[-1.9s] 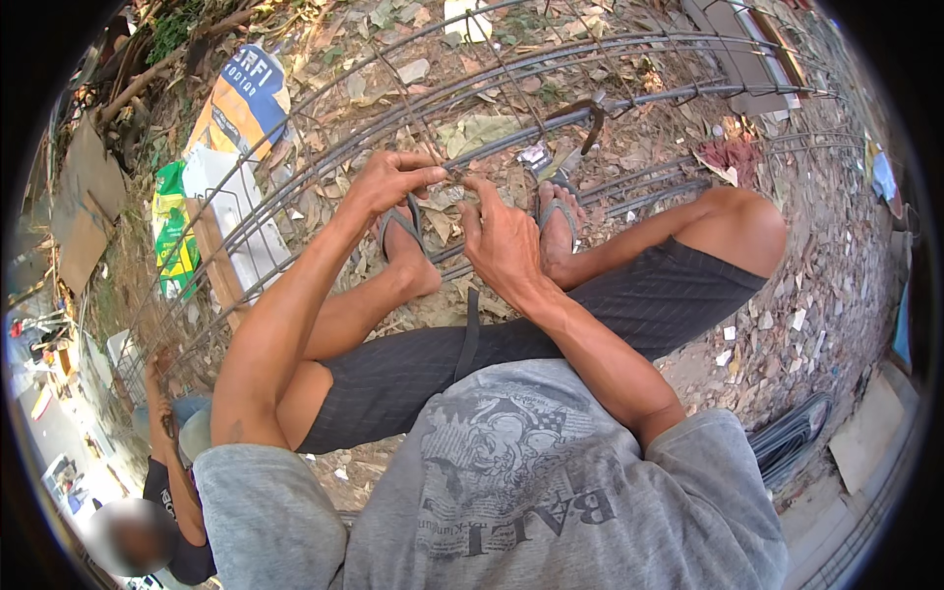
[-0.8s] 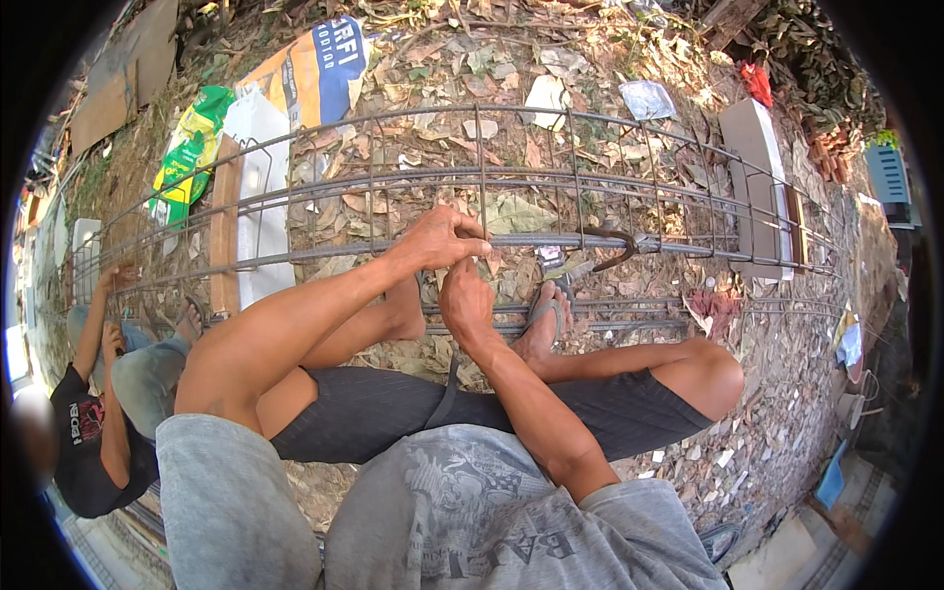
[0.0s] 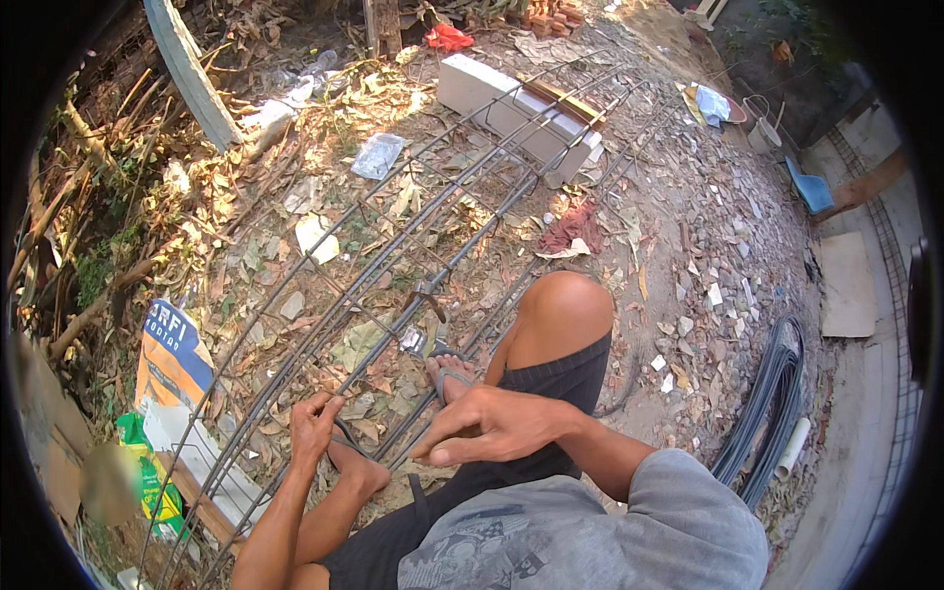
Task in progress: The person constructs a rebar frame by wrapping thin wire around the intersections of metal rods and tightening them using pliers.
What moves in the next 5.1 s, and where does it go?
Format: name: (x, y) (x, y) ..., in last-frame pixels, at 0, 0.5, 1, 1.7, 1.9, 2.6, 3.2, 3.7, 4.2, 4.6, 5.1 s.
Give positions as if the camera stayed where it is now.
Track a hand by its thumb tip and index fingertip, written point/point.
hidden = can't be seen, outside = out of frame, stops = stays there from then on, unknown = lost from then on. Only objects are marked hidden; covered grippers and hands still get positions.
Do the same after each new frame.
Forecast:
thin tie wire: hidden hidden hidden hidden hidden (354, 341) (311, 369) (322, 372) (331, 381) (350, 385) (351, 381)
left hand: (337, 401)/(332, 413) (335, 406)/(327, 416) (361, 412)/(353, 417) (353, 396)/(351, 392) (345, 392)/(343, 384) (350, 376)/(347, 374) (358, 377)/(357, 381) (355, 379)/(354, 380) (358, 384)/(351, 385) (357, 383)/(355, 382) (350, 386)/(347, 389)
right hand: (439, 461)/(421, 458) (492, 365)/(494, 378) (442, 358)/(452, 358) (429, 369)/(433, 370) (472, 401)/(472, 400) (380, 354)/(370, 325) (307, 375)/(308, 362) (286, 377)/(305, 371) (307, 394)/(315, 380) (344, 387)/(352, 371) (355, 382)/(364, 377)

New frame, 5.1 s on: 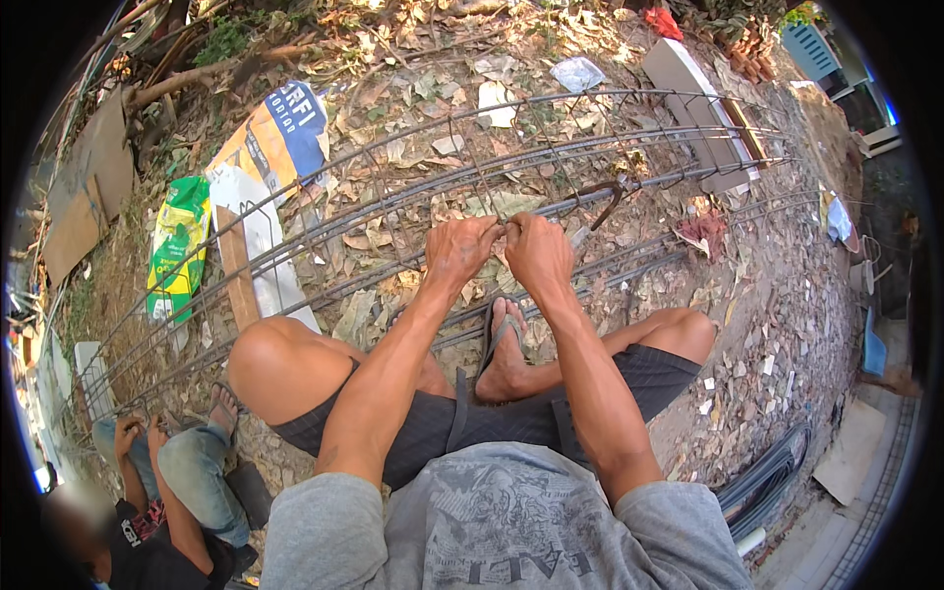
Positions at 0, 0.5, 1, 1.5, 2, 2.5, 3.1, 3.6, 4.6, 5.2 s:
metal pliers: (606, 201) (606, 201) (606, 201) (606, 201) (606, 201) (613, 202) (727, 200) (539, 296) (541, 275) (539, 275)
left hand: (500, 229)/(491, 232) (498, 233)/(493, 225) (500, 229)/(495, 227) (499, 228)/(491, 230) (509, 229)/(503, 229) (507, 223)/(502, 218) (512, 221)/(507, 217) (506, 228)/(496, 228) stops
right hand: (513, 226)/(517, 229) (510, 239)/(510, 243) (515, 240)/(514, 236) (510, 238)/(506, 243) (524, 236)/(522, 240) (621, 189)/(622, 189) (700, 194)/(685, 179) (545, 327)/(534, 298) (545, 291)/(537, 276) (543, 292)/(535, 282)

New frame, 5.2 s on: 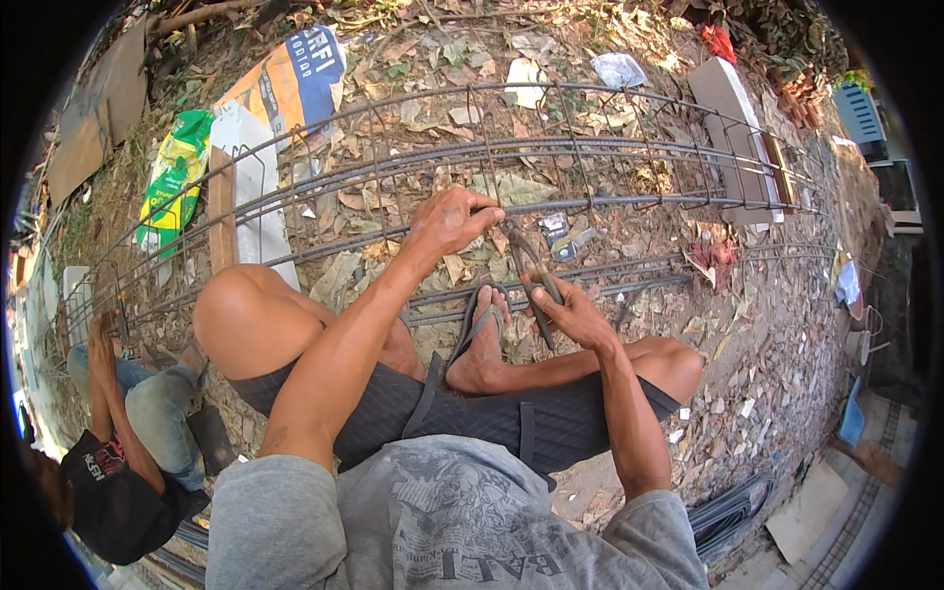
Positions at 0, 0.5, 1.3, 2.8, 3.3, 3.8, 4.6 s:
metal pliers: (531, 271) (531, 278) (527, 278) (538, 271) (505, 270) (535, 272) (532, 270)
left hand: (502, 214)/(491, 214) (499, 213)/(488, 215) (503, 214)/(498, 213) (498, 219)/(496, 203) (504, 214)/(502, 213) (506, 208)/(497, 216) (508, 208)/(508, 203)
right hand: (532, 290)/(526, 277) (531, 293)/(522, 285) (542, 289)/(522, 297) (543, 288)/(533, 286) (494, 285)/(480, 297) (540, 282)/(522, 293) (536, 298)/(524, 314)

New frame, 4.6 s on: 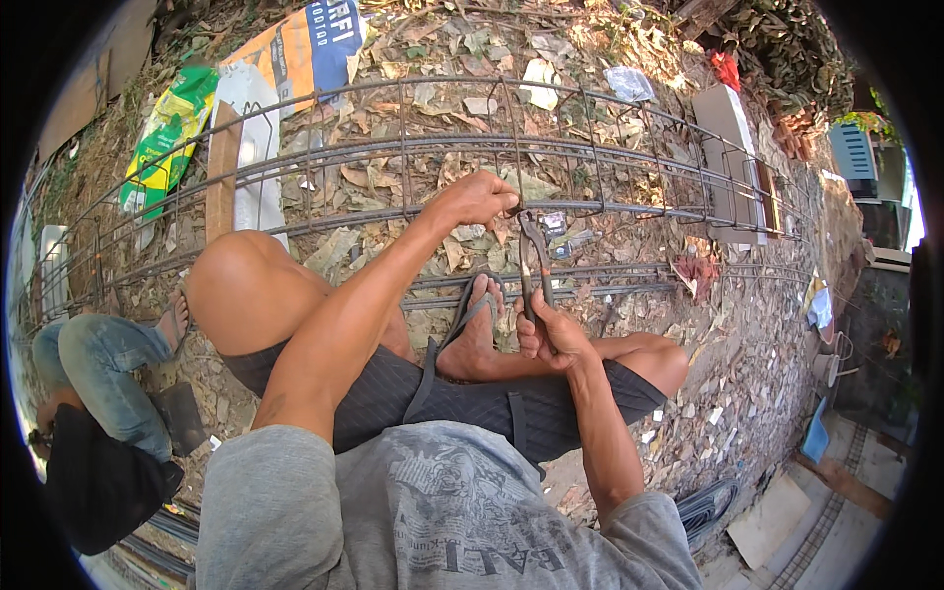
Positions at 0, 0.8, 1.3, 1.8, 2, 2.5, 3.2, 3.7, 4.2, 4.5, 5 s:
metal pliers: (533, 265) (578, 252) (538, 284) (510, 316) (493, 313) (536, 274) stops
thin tie wire: (521, 206) hidden hidden hidden (497, 280) (492, 275) (478, 309) (473, 290) (480, 284) (488, 269) (557, 158)
left hand: (517, 202)/(515, 198) (529, 213)/(531, 203) (526, 210)/(526, 205) (518, 276)/(501, 266) (503, 276)/(489, 282) (486, 269)/(461, 272) (473, 324)/(463, 313) (460, 298)/(444, 294) (456, 288)/(461, 279) (467, 279)/(477, 271) (497, 131)/(496, 116)
right hand: (535, 293)/(520, 308) (566, 292)/(595, 261) (535, 307)/(520, 305) (510, 332)/(516, 327) (507, 334)/(501, 312) (529, 289)/(538, 268) (492, 319)/(494, 313) (490, 312)/(483, 299) (503, 302)/(497, 293) (503, 294)/(497, 278) (588, 174)/(577, 168)

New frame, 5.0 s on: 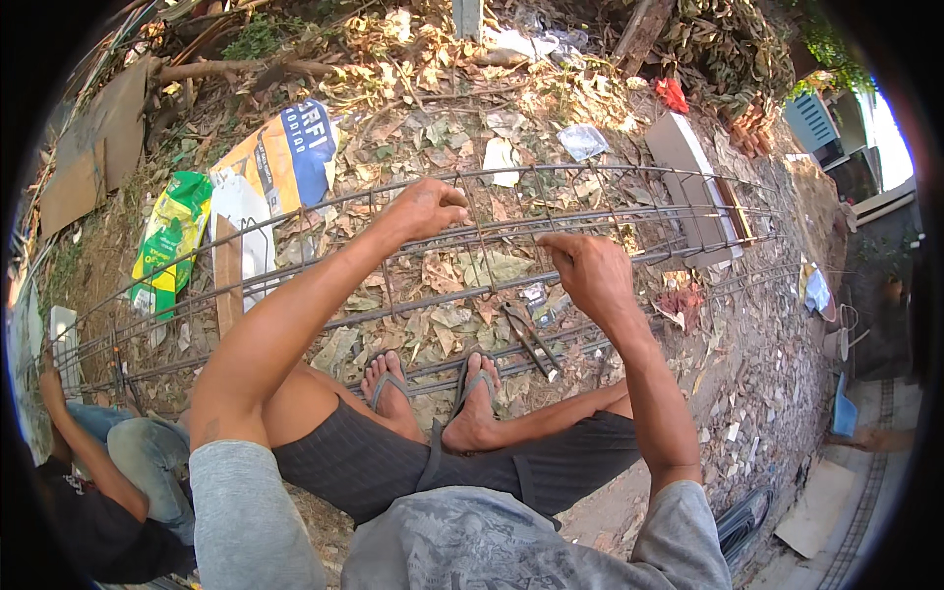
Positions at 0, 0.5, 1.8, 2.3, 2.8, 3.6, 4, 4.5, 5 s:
thin tie wire: (525, 240) (488, 213) (493, 226) (498, 216) (491, 214) (472, 240) (462, 240) (472, 242) (500, 217)
left hand: (470, 224)/(468, 208) (491, 226)/(490, 227) (495, 222)/(492, 232) (504, 214)/(489, 241) (509, 216)/(486, 237) (495, 221)/(477, 237) (494, 224)/(470, 237) (499, 224)/(491, 239) (500, 224)/(485, 229)
right hand: (554, 250)/(543, 245) (509, 204)/(503, 214) (499, 239)/(504, 226) (508, 216)/(506, 220) (493, 227)/(498, 229) (456, 272)/(459, 268) (439, 271)/(464, 253) (439, 271)/(479, 238) (503, 207)/(507, 208)

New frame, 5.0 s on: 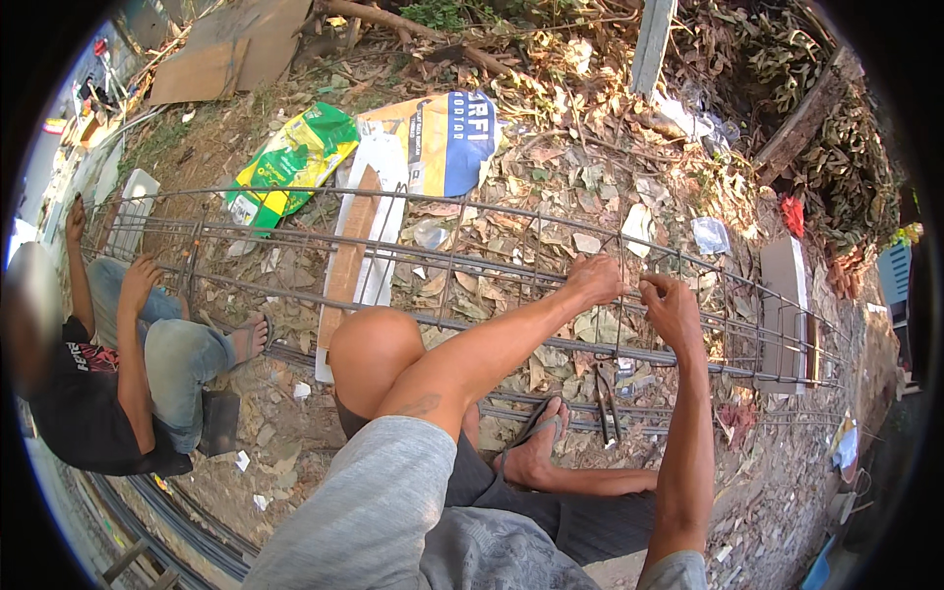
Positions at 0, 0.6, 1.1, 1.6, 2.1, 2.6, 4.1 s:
thin tie wire: (631, 288) (624, 276) (623, 281) (624, 293) (624, 292) (623, 302) (613, 295)
right hand: (643, 283)/(643, 283) (622, 266)/(627, 268) (628, 281)/(634, 286) (635, 299)/(633, 296) (630, 300)/(636, 294) (656, 298)/(636, 309) (648, 410)/(641, 413)

